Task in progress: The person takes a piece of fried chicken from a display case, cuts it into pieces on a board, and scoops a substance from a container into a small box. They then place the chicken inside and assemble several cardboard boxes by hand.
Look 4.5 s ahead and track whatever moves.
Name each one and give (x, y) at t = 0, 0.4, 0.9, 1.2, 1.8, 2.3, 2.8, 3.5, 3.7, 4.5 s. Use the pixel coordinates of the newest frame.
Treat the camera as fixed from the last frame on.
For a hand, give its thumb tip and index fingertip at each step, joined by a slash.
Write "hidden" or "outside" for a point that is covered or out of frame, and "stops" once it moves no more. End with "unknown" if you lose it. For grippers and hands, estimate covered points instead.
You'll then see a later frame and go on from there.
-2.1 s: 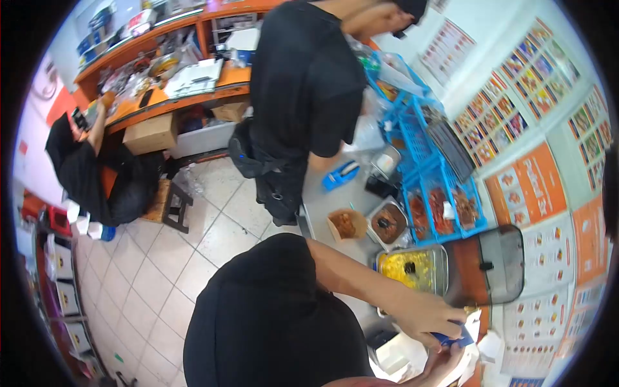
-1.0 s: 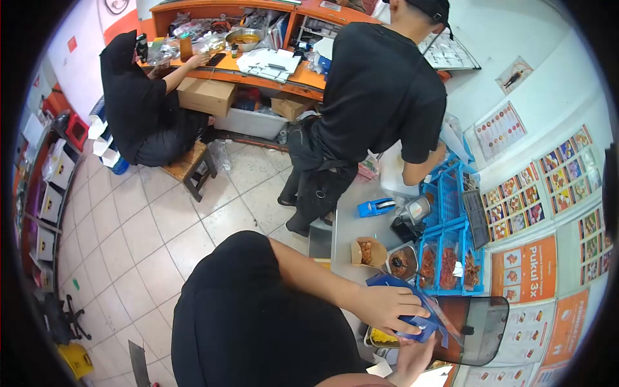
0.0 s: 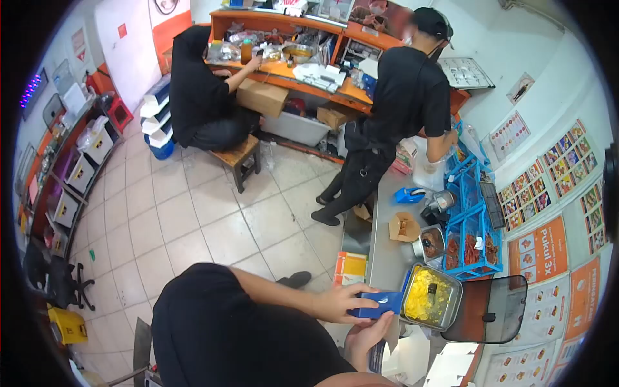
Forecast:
blue and white cardboard box: (379, 306) (327, 254) (264, 238) (231, 224) (221, 213) (238, 222) (271, 225) (333, 275) (338, 264) (407, 273)
left hand: (363, 319)/(375, 303) (314, 216)/(315, 223) (256, 223)/(258, 238) (234, 207)/(242, 218) (212, 198)/(212, 197) (230, 211)/(236, 207) (267, 220)/(265, 221) (324, 270)/(319, 274) (331, 265)/(327, 267) (385, 269)/(400, 270)
right hand: (394, 311)/(386, 301) (303, 293)/(301, 277) (240, 247)/(240, 243) (228, 224)/(229, 222) (220, 210)/(221, 218) (237, 217)/(241, 224) (285, 226)/(293, 221) (347, 269)/(348, 264) (351, 255)/(354, 253) (397, 289)/(397, 293)

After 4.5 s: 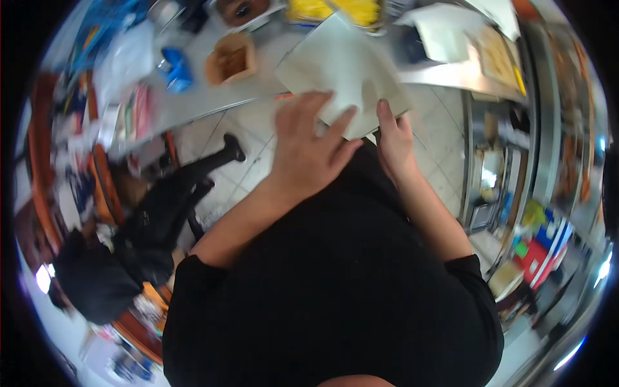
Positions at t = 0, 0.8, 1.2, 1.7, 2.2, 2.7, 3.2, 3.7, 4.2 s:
blue and white cardboard box: (340, 77) (491, 83) (453, 31) (461, 53) (449, 55) (457, 74) (436, 61) (444, 60) (436, 62)
nested stack of blue and white boxes: (435, 35) (435, 35) (422, 38) (432, 71) (420, 37) (420, 37) (411, 45) (412, 50) (410, 56)
left hand: (351, 139)/(350, 110) (434, 72)/(441, 58) (410, 56)/(415, 45) (436, 22)/(438, 20) (431, 69)/(427, 40) (429, 79)/(435, 54) (417, 77)/(426, 52) (425, 77)/(432, 46) (427, 74)/(427, 44)
right hand: (382, 100)/(374, 80) (491, 77)/(491, 73) (465, 37)/(466, 34) (453, 79)/(449, 81) (446, 77)/(452, 75) (456, 53)/(452, 45) (436, 39)/(435, 32) (448, 61)/(453, 47) (421, 80)/(421, 79)

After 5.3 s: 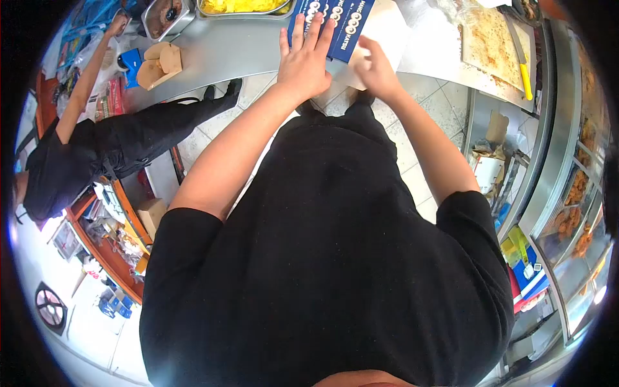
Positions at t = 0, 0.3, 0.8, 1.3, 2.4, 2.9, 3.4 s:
blue and white cardboard box: (356, 31) (349, 27) (342, 29) stops
blue and white cardboard box: outside outside outside outside (488, 110) (364, 181) (378, 262)
right hand: (354, 59)/(357, 35) outside (479, 97)/(473, 88) (496, 145)/(493, 139) (502, 218)/(533, 223) (369, 245)/(377, 229) (375, 341)/(374, 333)

